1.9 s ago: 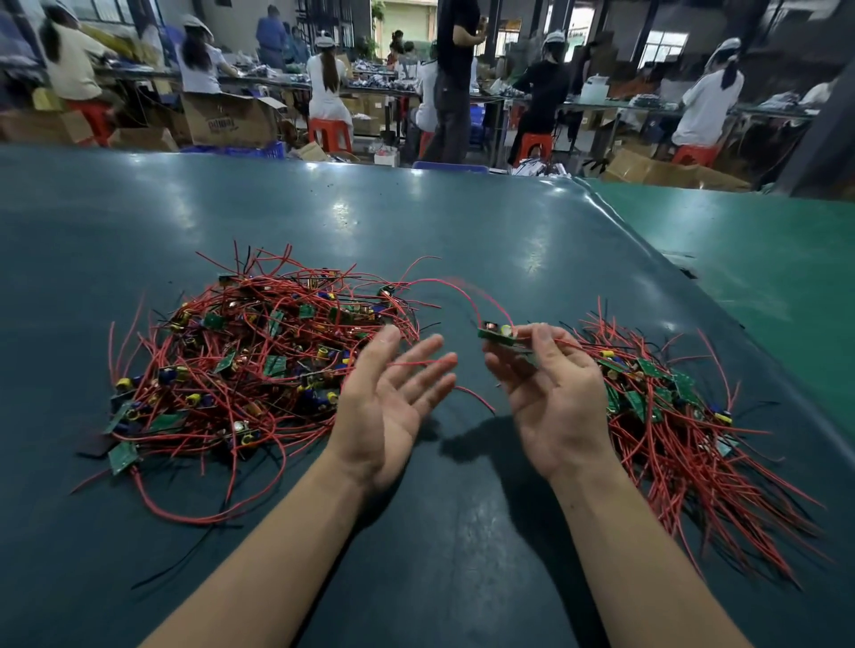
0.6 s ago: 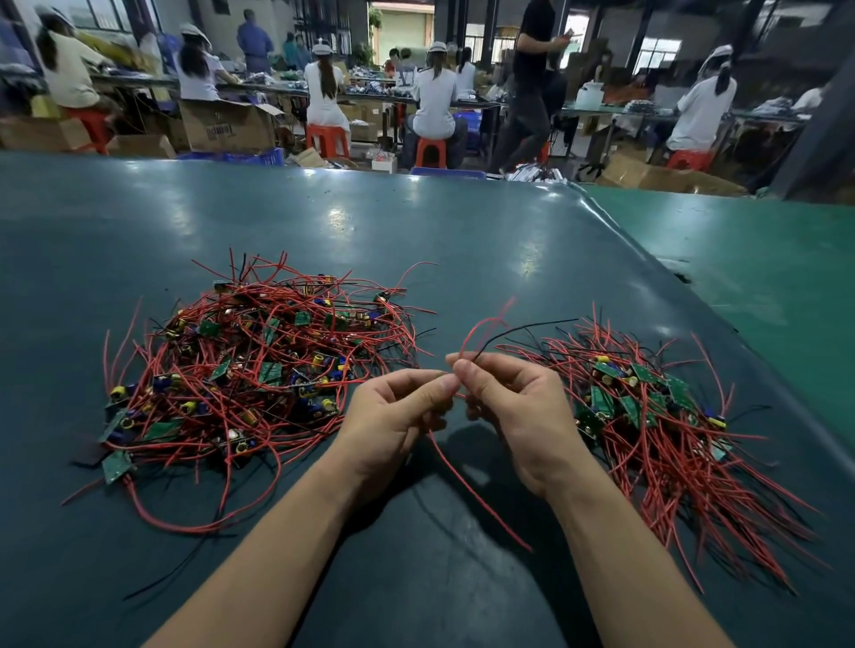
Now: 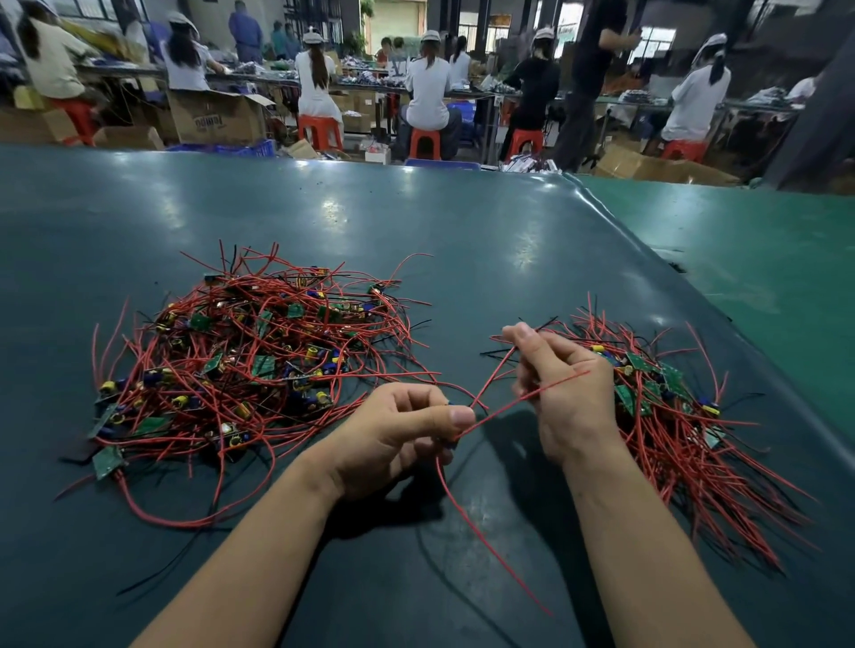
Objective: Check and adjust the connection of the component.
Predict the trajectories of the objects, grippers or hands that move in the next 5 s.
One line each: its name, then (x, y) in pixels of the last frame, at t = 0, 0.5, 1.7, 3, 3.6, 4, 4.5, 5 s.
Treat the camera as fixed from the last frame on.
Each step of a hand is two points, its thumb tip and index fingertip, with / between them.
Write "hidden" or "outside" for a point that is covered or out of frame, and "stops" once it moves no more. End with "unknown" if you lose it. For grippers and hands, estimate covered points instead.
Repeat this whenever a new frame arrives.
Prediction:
small green circuit board with red and black wires: (448, 436) (440, 439) (420, 371) (427, 363) (442, 379) (435, 376) (409, 348) (558, 328)
left hand: (469, 418)/(444, 426) (466, 424)/(435, 429) (421, 364)/(433, 361) (443, 370)/(442, 349) (459, 388)/(459, 368) (452, 385)/(452, 365) (404, 341)/(417, 348) (377, 333)/(375, 343)
right hand: (515, 324)/(504, 333) (509, 341)/(491, 335) (489, 343)/(476, 352) (450, 347)/(442, 361) (528, 329)/(516, 352) (540, 324)/(520, 341) (454, 345)/(446, 319) (552, 316)/(528, 336)

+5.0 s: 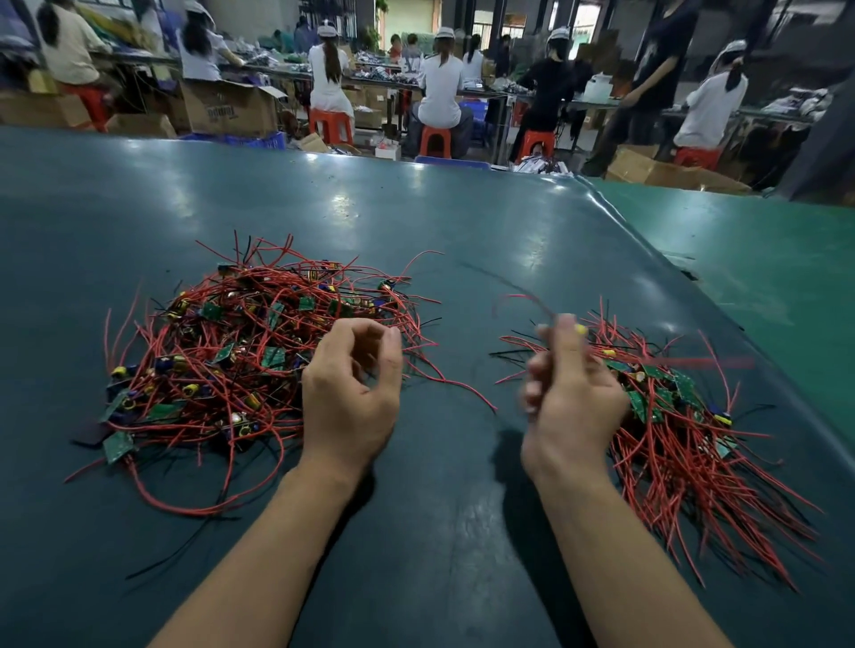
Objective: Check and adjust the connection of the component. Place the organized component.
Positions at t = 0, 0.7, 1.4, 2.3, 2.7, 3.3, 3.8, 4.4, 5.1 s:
small green circuit board with red and black wires: hidden (341, 317) (472, 371) (387, 348) (442, 386) (451, 423) (422, 334) (464, 354) (465, 369)
left hand: (391, 329)/(387, 339) (340, 321)/(327, 296) (457, 357)/(463, 397) (415, 338)/(415, 338) (469, 389)/(465, 401) (473, 420)/(435, 424) (430, 335)/(443, 345) (471, 356)/(470, 347) (478, 379)/(463, 367)
right hand: (567, 319)/(541, 338) (530, 344)/(508, 355) (479, 359)/(464, 338) (512, 319)/(491, 371) (443, 354)/(431, 374) (520, 333)/(511, 346) (432, 380)/(431, 352) (484, 338)/(468, 345) (541, 330)/(521, 337)

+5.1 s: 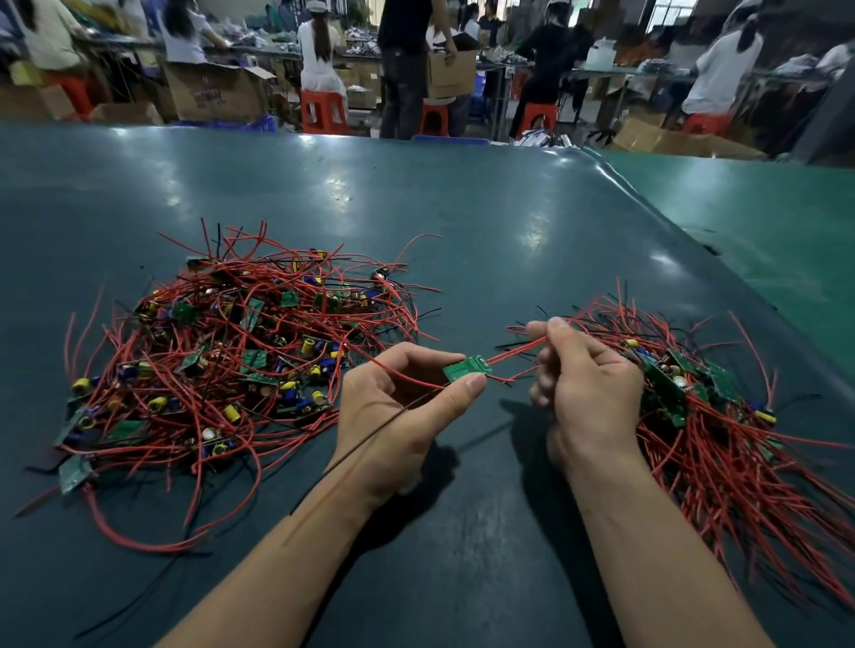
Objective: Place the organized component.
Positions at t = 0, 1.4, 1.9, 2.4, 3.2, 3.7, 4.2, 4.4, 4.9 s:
small green circuit board with red and black wires: hidden hidden hidden hidden (425, 358) (457, 349) (449, 357) (426, 340) (446, 354)
left hand: (482, 382)/(464, 368) (371, 364)/(347, 338) (335, 360)/(322, 347) (347, 370)/(328, 361) (431, 362)/(421, 346) (458, 362)/(442, 337) (424, 348)/(431, 343) (402, 338)/(398, 337) (439, 353)/(447, 350)
right hand: (552, 320)/(529, 329) (595, 324)/(551, 344) (537, 334)/(523, 352) (527, 333)/(513, 351) (445, 335)/(417, 372) (462, 357)/(451, 338) (476, 344)/(477, 345) (485, 339)/(491, 332) (456, 353)/(457, 340)

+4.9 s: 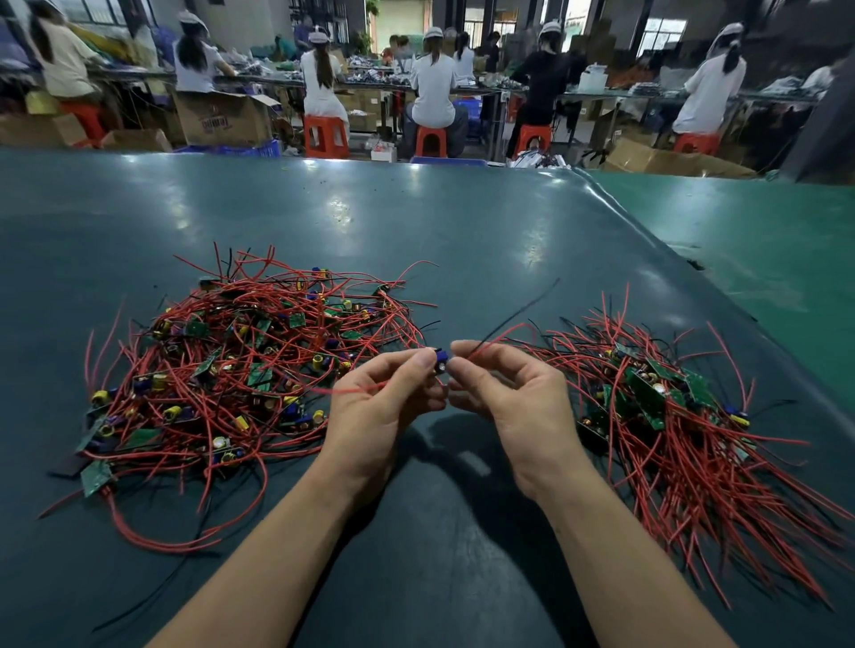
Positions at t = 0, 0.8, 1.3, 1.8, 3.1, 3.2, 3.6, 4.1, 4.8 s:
small green circuit board with red and black wires: (441, 363) (451, 381) (438, 374) (446, 370) (408, 363) (414, 364) (515, 324) (472, 348) (460, 382)
left hand: (434, 362)/(442, 360) (451, 387)/(450, 390) (441, 376)/(438, 380) (442, 374)/(447, 374) (404, 345)/(398, 355) (414, 343)/(412, 361) (401, 336)/(428, 345) (438, 356)/(477, 392) (472, 393)/(476, 417)
right hand: (450, 363)/(451, 350) (546, 337)/(552, 319) (551, 330)/(555, 321) (458, 354)/(444, 360) (504, 340)/(534, 297) (441, 370)/(459, 324) (479, 337)/(485, 315) (460, 359)/(445, 338) (467, 355)/(442, 361)

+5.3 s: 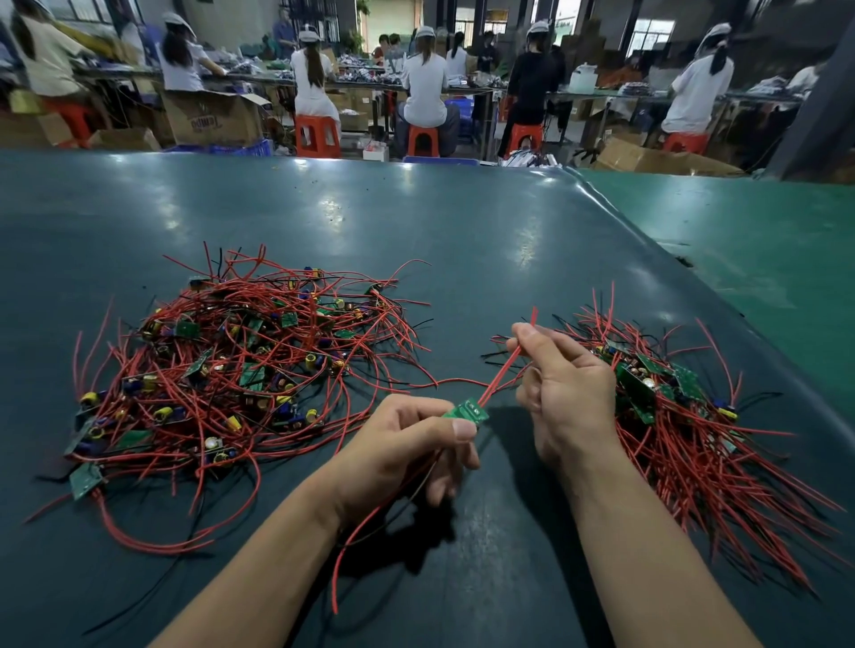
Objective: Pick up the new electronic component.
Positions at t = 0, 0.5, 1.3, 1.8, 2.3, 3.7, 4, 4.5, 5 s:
small green circuit board with red and black wires: (466, 414) (409, 358) (526, 321) (482, 345) (626, 356) stops
small green circuit board with red and black wires: hidden hidden hidden hidden hidden (507, 352) (515, 342) (474, 345) (443, 363)
left hand: (473, 428)/(473, 460) (419, 372)/(431, 400) (414, 350)/(448, 381) (316, 317)/(375, 328) (396, 363)/(393, 365) (409, 366)/(388, 337) (430, 398)/(416, 349) (403, 353)/(399, 341) (415, 353)/(417, 354)
right hand: (517, 329)/(515, 333) (524, 306)/(482, 335) (532, 320)/(542, 321) (476, 353)/(479, 342) (585, 341)/(581, 345) (516, 323)/(491, 318) (529, 324)/(506, 305) (481, 351)/(488, 309) (428, 374)/(466, 360)

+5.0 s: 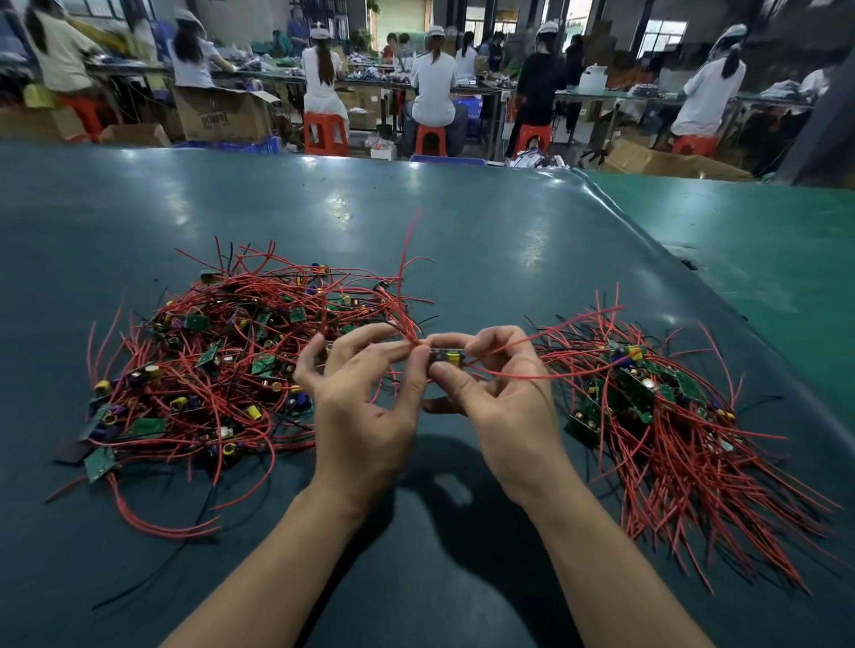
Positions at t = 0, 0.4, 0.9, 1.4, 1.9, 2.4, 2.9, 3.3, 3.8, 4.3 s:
small green circuit board with red and black wires: (448, 358) (383, 347) (442, 426) (450, 384) (438, 377) (435, 387) (439, 437) (447, 426) (435, 440) (430, 439)
left hand: (421, 347)/(422, 349) (362, 329)/(368, 312) (453, 381)/(469, 409) (431, 358)/(447, 363) (415, 353)/(422, 355) (425, 356)/(451, 370) (451, 378)/(467, 442) (460, 385)/(468, 414) (452, 403)/(454, 428) (451, 403)/(445, 430)
right hand: (432, 368)/(470, 355) (493, 364)/(476, 306) (465, 363)/(441, 367) (484, 338)/(469, 354) (484, 338)/(483, 351) (472, 350)/(468, 353) (453, 370)/(428, 370) (477, 345)/(479, 357) (479, 345)/(469, 359) (456, 363)/(434, 379)

